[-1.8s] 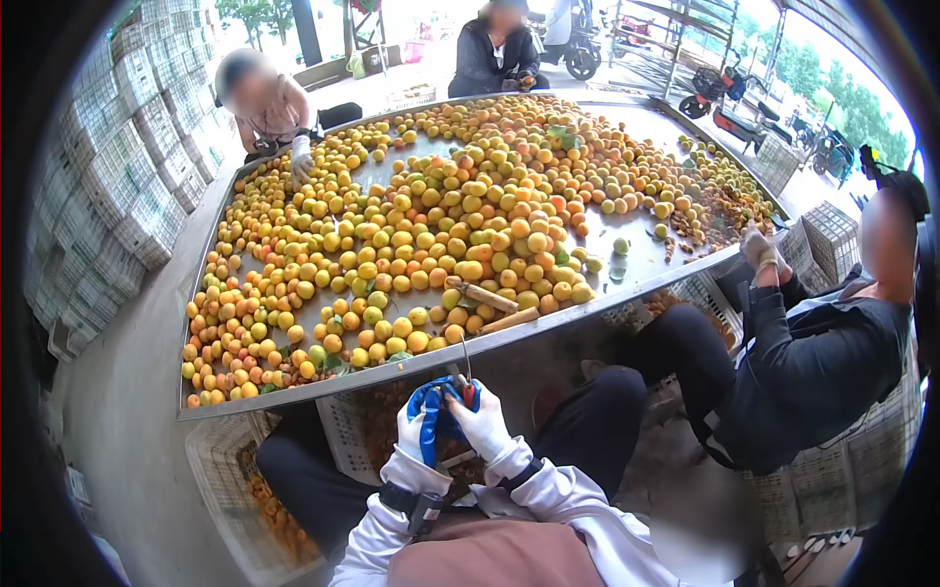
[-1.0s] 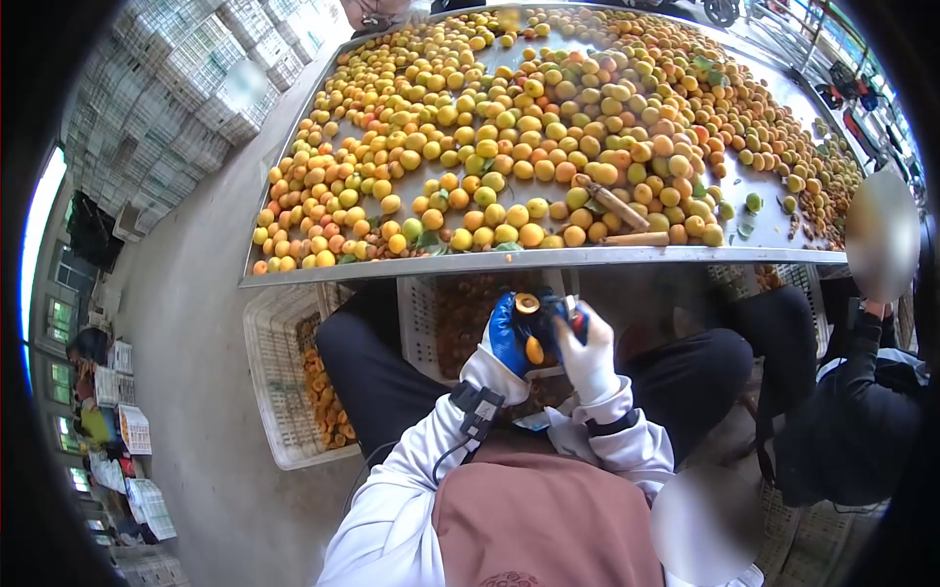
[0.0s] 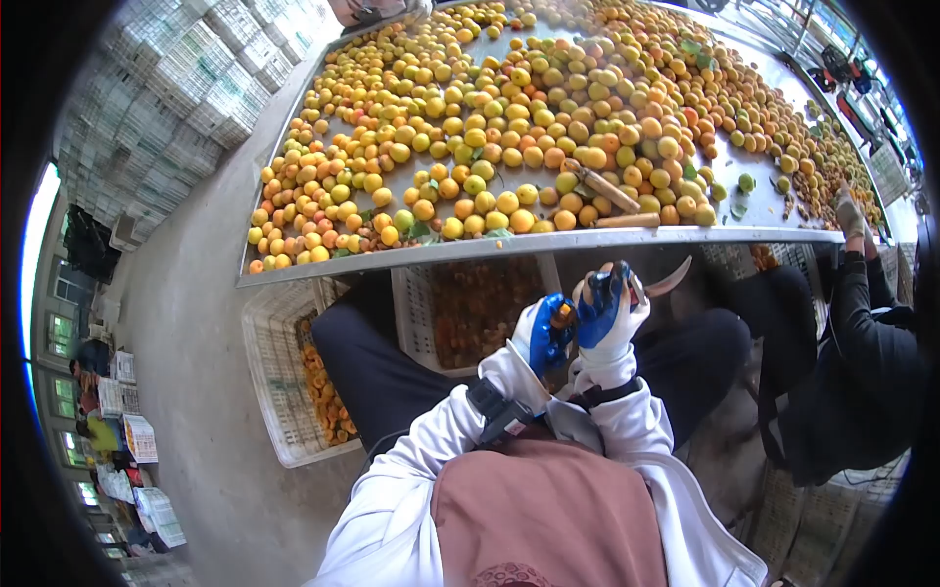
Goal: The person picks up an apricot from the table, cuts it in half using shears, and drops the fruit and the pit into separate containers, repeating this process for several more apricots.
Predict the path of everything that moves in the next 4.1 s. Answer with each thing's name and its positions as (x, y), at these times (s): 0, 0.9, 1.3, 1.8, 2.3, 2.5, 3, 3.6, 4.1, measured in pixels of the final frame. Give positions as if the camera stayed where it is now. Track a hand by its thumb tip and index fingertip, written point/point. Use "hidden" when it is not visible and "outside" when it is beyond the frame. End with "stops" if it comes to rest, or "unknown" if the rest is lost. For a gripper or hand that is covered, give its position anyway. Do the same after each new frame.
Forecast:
red-handled curved fruit cutter: (640, 291) (623, 287) (617, 287) (605, 302) (592, 297) (581, 298) (587, 288) (628, 338) (604, 349)
orange apricot: (564, 311) (559, 321) (556, 316) (550, 325) (543, 319) hidden hidden hidden hidden
left hand: (572, 324)/(569, 308) (559, 311)/(566, 321) (548, 317)/(559, 320) (538, 311)/(553, 321) (534, 309)/(540, 319) (526, 310)/(538, 310) (508, 309)/(509, 314) (498, 316)/(498, 297) (487, 318)/(491, 316)
right hand: (616, 274)/(607, 269) (612, 271)/(596, 283) (608, 273)/(594, 287) (597, 284)/(589, 307) (586, 279)/(571, 300) (574, 279)/(560, 289) (579, 272)/(567, 277) (614, 338)/(613, 345) (596, 350)/(594, 356)

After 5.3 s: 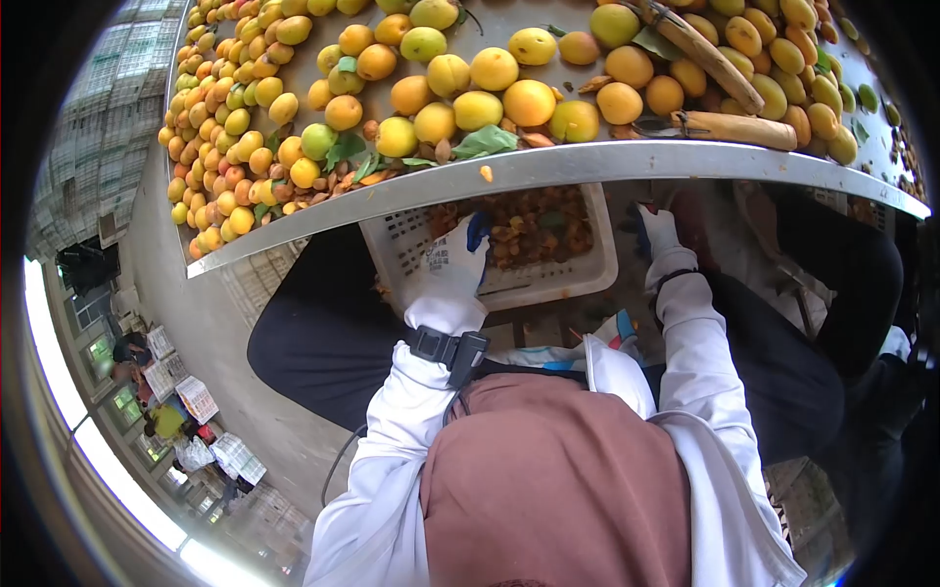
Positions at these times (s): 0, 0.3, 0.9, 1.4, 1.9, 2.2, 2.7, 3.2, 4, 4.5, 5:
red-handled curved fruit cutter: (651, 207) (662, 208) (652, 220) (725, 242) (846, 272) (757, 309) (717, 324) (654, 315) (670, 308) (754, 320) hidden
left hand: (480, 235)/(475, 214) (423, 271)/(409, 237) (225, 365)/(198, 350) (464, 284)/(459, 272) (507, 320)/(499, 285) (509, 311)/(508, 277) (479, 310)/(464, 302) unknown
right hand: (634, 200)/(631, 214) (643, 209)/(645, 217) (638, 228)/(654, 228) (718, 272)/(728, 259) (833, 283)/(846, 272) (749, 310)/(752, 309) (716, 320)/(714, 320) (639, 324)/(643, 328) (665, 309)/(671, 316) (740, 309)/(745, 314) unknown

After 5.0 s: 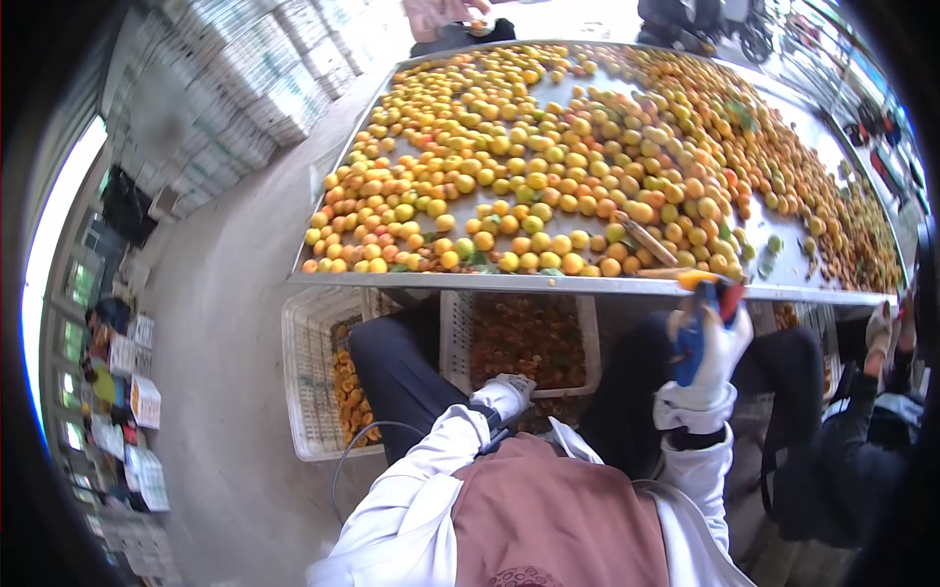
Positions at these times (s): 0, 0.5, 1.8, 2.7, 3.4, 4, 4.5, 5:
red-handled curved fruit cutter: (726, 293) (384, 295) (579, 318) (518, 322) (523, 334) (541, 336) (538, 336) (548, 344)
yellow-orange apricot: hidden hidden (407, 194) (458, 275) (472, 282) (510, 303) (519, 298) (519, 303)
left hand: (529, 402)/(528, 390) (523, 391)/(520, 383) (412, 203)/(410, 181) (455, 288)/(465, 255) (466, 290)/(482, 263) (511, 320)/(516, 287) (523, 302)/(531, 298) (515, 309)/(530, 300)
right hand: (703, 291)/(701, 285) (374, 321)/(389, 306) (581, 327)/(567, 333) (520, 339)/(504, 335) (521, 355)/(511, 349) (533, 349)/(518, 339) (526, 345)/(515, 342) (535, 355)/(537, 349)

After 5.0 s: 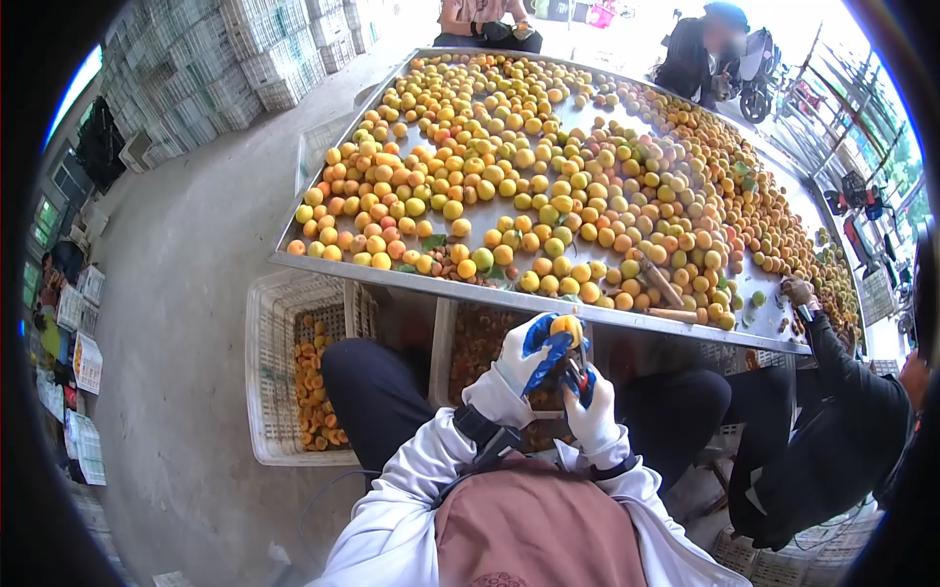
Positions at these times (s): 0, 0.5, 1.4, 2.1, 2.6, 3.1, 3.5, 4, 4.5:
red-handled curved fruit cutter: (582, 373) (591, 333) (566, 361) (660, 336) (660, 340) (647, 337) (564, 356) (569, 362) (579, 354)
yellow-orange apricot: (566, 330) (569, 359) (536, 348) (581, 365) (590, 363) (570, 360) (552, 350) (549, 351) hidden
left hand: (565, 337)/(573, 328) (581, 372)/(577, 347) (520, 327)/(549, 323) (569, 344)/(581, 362) (577, 345)/(589, 360) (556, 332)/(572, 347) (543, 325)/(560, 336) (550, 329)/(557, 344) (526, 323)/(527, 326)
right hand: (568, 382)/(571, 377) (587, 348)/(572, 352) (550, 367)/(562, 343) (651, 323)/(634, 328) (652, 322)/(634, 332) (629, 328)/(617, 342) (555, 364)/(563, 340) (554, 370)/(562, 347) (567, 360)/(568, 350)

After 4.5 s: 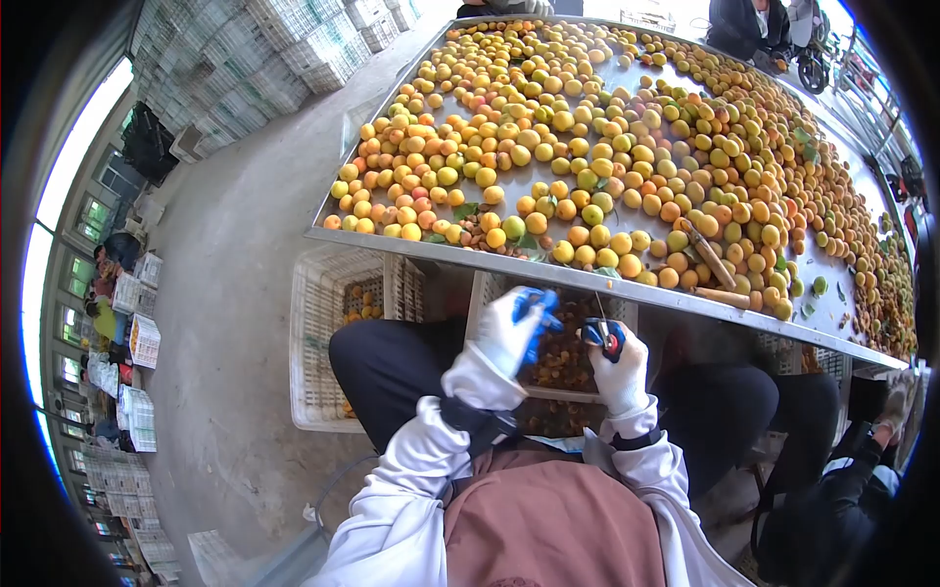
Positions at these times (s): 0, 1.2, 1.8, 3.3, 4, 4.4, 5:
red-handled curved fruit cutter: (607, 336) (617, 324) (609, 340) (614, 357) stops
yellow-green apricot: hidden hidden (556, 211) (614, 331) (604, 329) (615, 325) (597, 326)
left hand: (545, 298)/(550, 301) (535, 142)/(541, 127) (552, 219)/(556, 189) (602, 322)/(627, 332) (617, 344)/(616, 312) (628, 339)/(621, 283) (604, 347)/(601, 315)
right hand: (593, 342)/(595, 331) (611, 336)/(618, 320) (599, 359)/(602, 342) (603, 370)/(600, 351) (603, 371)/(596, 352) (600, 369)/(588, 354) (596, 369)/(584, 373)

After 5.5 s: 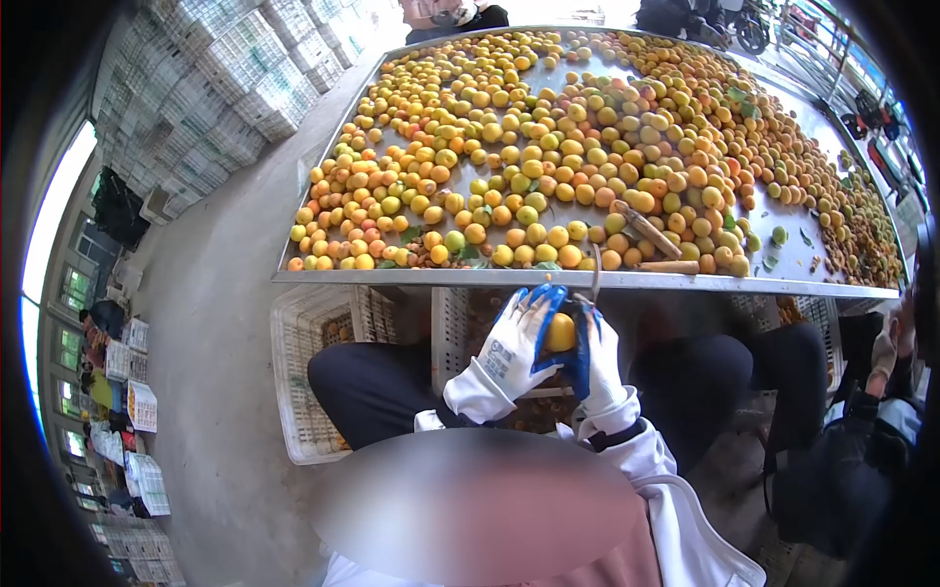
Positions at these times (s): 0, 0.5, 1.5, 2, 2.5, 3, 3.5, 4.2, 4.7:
red-handled curved fruit cutter: (590, 299) (591, 310) (589, 314) (644, 309) (647, 311) (638, 307) (618, 297) (571, 312) (595, 323)
yellow-green apricot: (558, 332) (557, 345) (517, 329) (557, 344) (569, 341) (558, 344) (536, 337) (537, 321) (524, 322)
left hand: (559, 358)/(560, 298) (573, 360)/(557, 316) (499, 316)/(532, 318) (545, 322)/(562, 347) (555, 323)/(573, 335) (567, 341)/(567, 336) (548, 340)/(539, 338) (544, 337)/(541, 307) (531, 344)/(529, 298)
right hand: (578, 311)/(569, 296) (573, 318)/(557, 318) (561, 324)/(561, 310) (627, 290)/(611, 302) (635, 296)/(612, 304) (627, 290)/(614, 305) (606, 277)/(593, 297) (551, 315)/(542, 318) (567, 333)/(569, 337)

